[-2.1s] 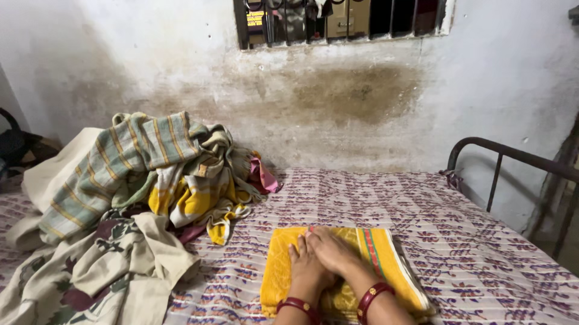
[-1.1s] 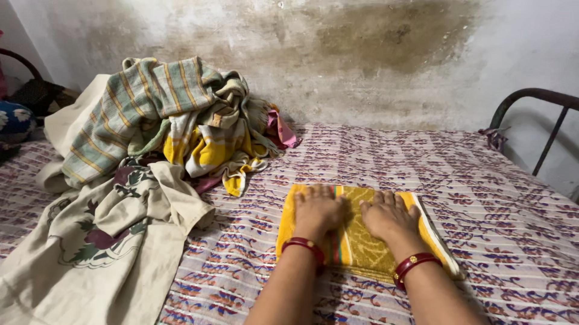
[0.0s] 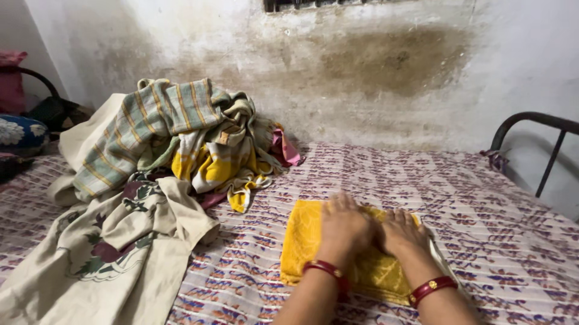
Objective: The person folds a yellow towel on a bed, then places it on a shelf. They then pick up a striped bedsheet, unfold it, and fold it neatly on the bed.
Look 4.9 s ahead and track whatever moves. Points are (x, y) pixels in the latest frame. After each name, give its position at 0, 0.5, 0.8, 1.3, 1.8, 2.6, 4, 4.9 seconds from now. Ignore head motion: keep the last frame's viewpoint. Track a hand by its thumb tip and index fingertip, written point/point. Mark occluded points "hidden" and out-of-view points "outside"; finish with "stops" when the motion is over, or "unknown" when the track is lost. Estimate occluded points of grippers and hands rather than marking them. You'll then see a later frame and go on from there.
left hand: (364, 214)/(346, 192) (355, 240)/(332, 218) (344, 240)/(325, 219) (335, 231)/(293, 217) (358, 229)/(336, 210) (335, 228)/(315, 212) (327, 207)/(338, 194) (327, 218)/(291, 208)
right hand: (373, 220)/(389, 208) (383, 236)/(387, 224) (348, 238)/(356, 229) (409, 249)/(430, 234) (402, 246)/(423, 232) (366, 222)/(387, 212) (386, 191)/(372, 184) (379, 219)/(410, 213)

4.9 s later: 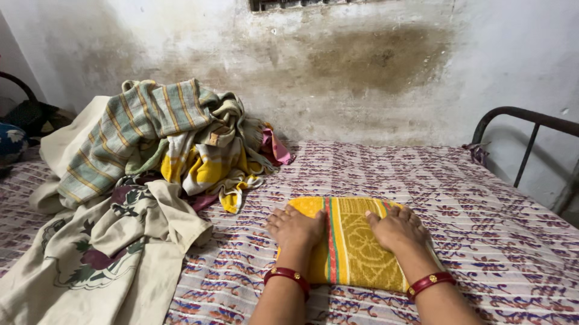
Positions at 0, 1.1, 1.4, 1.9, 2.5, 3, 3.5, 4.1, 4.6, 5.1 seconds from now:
left hand: (319, 213)/(283, 205) (320, 210)/(289, 202) (343, 198)/(338, 187) (338, 211)/(324, 197) (314, 195)/(288, 185) (346, 208)/(339, 198) (321, 208)/(304, 196) (345, 207)/(338, 200) (323, 204)/(300, 193) (350, 233)/(333, 215)
right hand: (369, 212)/(399, 205) (376, 210)/(402, 202) (358, 210)/(365, 199) (363, 205)/(372, 194) (375, 203)/(399, 195) (356, 210)/(354, 197) (375, 206)/(396, 198) (343, 214)/(342, 197) (373, 203)/(392, 192) (359, 238)/(366, 221)

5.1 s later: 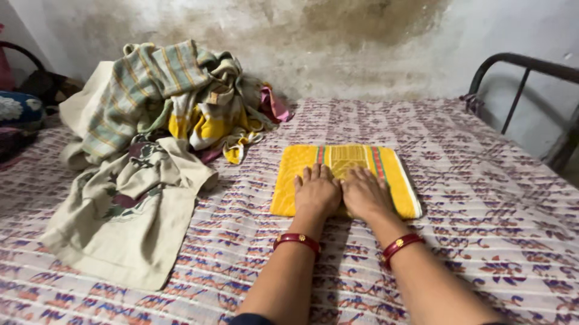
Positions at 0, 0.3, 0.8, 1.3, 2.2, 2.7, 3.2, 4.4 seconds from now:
yellow patterned towel: (344, 180) (340, 181) (339, 181) (337, 202) (339, 215) (342, 208) (338, 211) (337, 197)
left hand: (336, 178)/(321, 163) (298, 182)/(272, 172) (295, 179)/(276, 160) (287, 143)/(297, 123) (326, 184)/(318, 166) (318, 175)/(293, 165) (316, 175)/(290, 167) (307, 138)/(311, 123)
right hand: (343, 182)/(352, 168) (366, 178)/(382, 166) (372, 181)/(392, 164) (382, 175)/(382, 176) (325, 176)/(313, 162) (358, 170)/(380, 160) (344, 172)/(372, 156) (346, 137)/(339, 124)

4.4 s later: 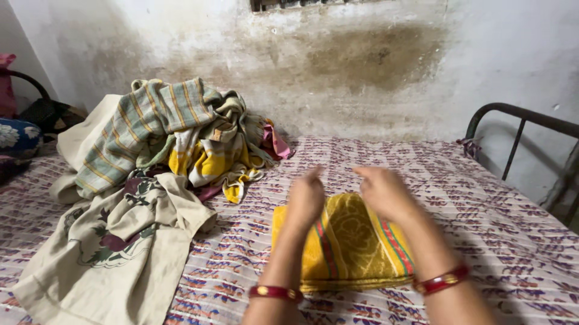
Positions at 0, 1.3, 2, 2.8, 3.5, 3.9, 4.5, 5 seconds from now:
yellow patterned towel: (348, 242) (342, 234) (350, 234) (339, 218) (342, 212) (426, 136) outside hidden
left hand: (317, 179)/(321, 164) (351, 219)/(342, 204) (335, 215)/(316, 200) (324, 197)/(312, 186) (302, 215)/(290, 197) (382, 142)/(372, 112) outside unknown
right hand: (358, 180)/(350, 167) (403, 194)/(410, 165) (348, 212)/(358, 202) (335, 201)/(343, 191) (375, 215)/(392, 221) (467, 148)/(464, 154) unknown

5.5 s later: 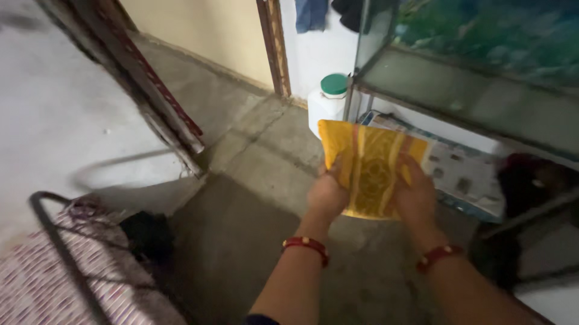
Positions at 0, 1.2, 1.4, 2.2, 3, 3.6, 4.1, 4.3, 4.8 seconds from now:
yellow patterned towel: (371, 170) (405, 141) (406, 135) (402, 146) (399, 143) (395, 145) stops
left hand: (347, 185)/(341, 153) (377, 136)/(380, 125) (374, 128)/(378, 120) (377, 132)/(378, 124) (398, 133)/(401, 126) (387, 132)/(375, 122) (381, 134)/(371, 123) (392, 135)/(392, 126) (391, 129)/(378, 118)
right hand: (398, 175)/(402, 150) (423, 149)/(434, 137) (428, 148)/(440, 135) (426, 155)/(436, 143) (403, 137)/(406, 133) (412, 143)/(430, 141) (412, 149)/(420, 138) (397, 131)/(398, 126) (407, 133)/(424, 130)

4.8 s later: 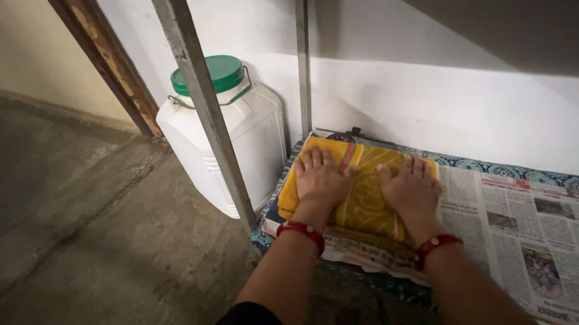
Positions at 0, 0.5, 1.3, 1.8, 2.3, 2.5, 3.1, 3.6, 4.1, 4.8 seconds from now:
left hand: (352, 165)/(321, 145) (357, 171)/(323, 151) (347, 174)/(315, 152) (384, 166)/(373, 148) (339, 163)/(312, 145) (339, 164)/(315, 144) (341, 163)/(316, 144) (336, 167)/(311, 148) (467, 219)/(441, 191) (479, 234)/(465, 209)
right hand: (383, 166)/(411, 154) (389, 165)/(419, 154) (384, 189)/(409, 176) (388, 195)/(410, 177) (372, 186)/(384, 179) (345, 170)/(347, 162) (354, 188)/(362, 167) (482, 247)/(493, 245) (542, 233)/(568, 222) outside

